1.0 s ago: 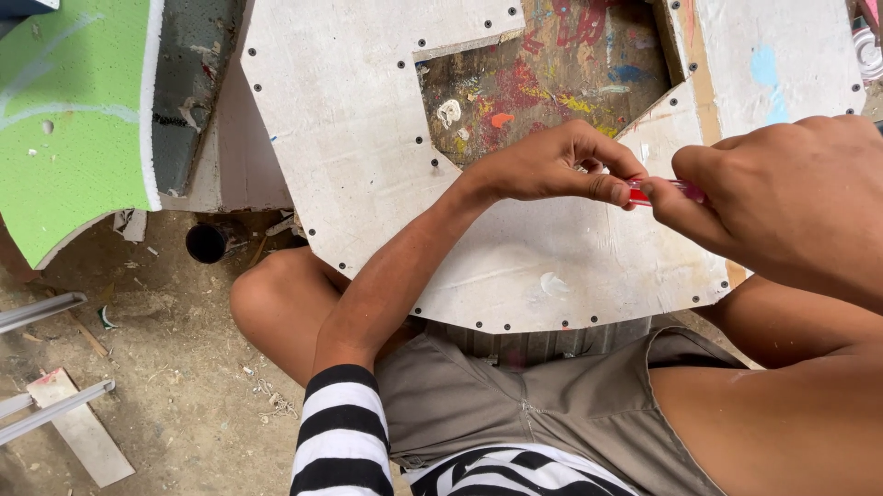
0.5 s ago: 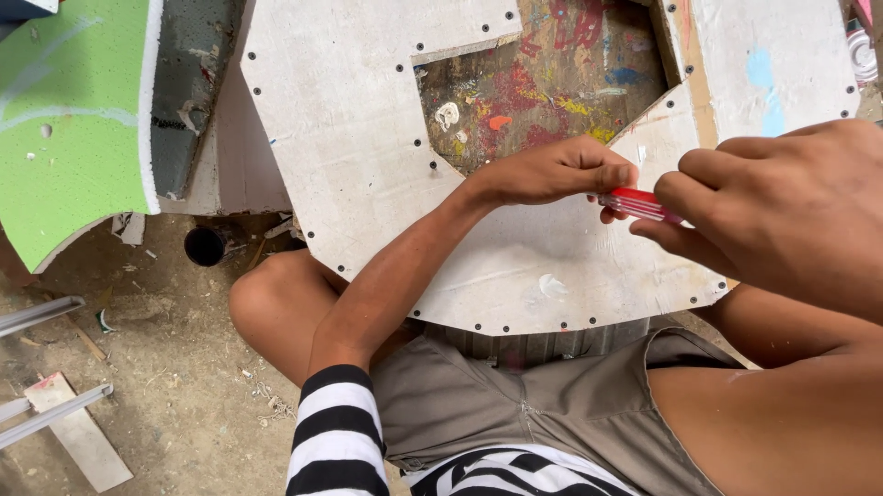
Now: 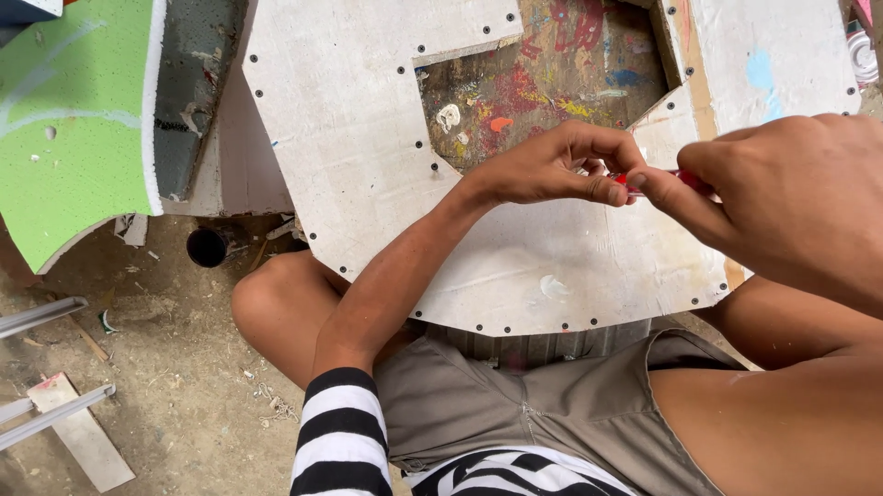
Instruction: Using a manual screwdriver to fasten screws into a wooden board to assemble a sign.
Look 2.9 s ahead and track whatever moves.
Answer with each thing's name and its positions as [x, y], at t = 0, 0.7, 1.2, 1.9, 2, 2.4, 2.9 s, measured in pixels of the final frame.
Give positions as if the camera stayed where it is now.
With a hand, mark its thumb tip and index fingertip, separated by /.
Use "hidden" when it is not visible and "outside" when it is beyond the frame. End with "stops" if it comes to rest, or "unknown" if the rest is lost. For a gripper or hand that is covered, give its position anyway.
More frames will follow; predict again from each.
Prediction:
left hand: [629, 199]/[635, 195] [619, 185]/[626, 210] [620, 177]/[640, 203] [621, 181]/[632, 203] [625, 174]/[631, 212] [621, 163]/[622, 207] [621, 165]/[626, 206]
right hand: [649, 178]/[743, 213] [670, 194]/[663, 166] [648, 175]/[713, 168] [632, 184]/[725, 178] [637, 173]/[734, 182] [651, 189]/[710, 160] [648, 193]/[709, 171]

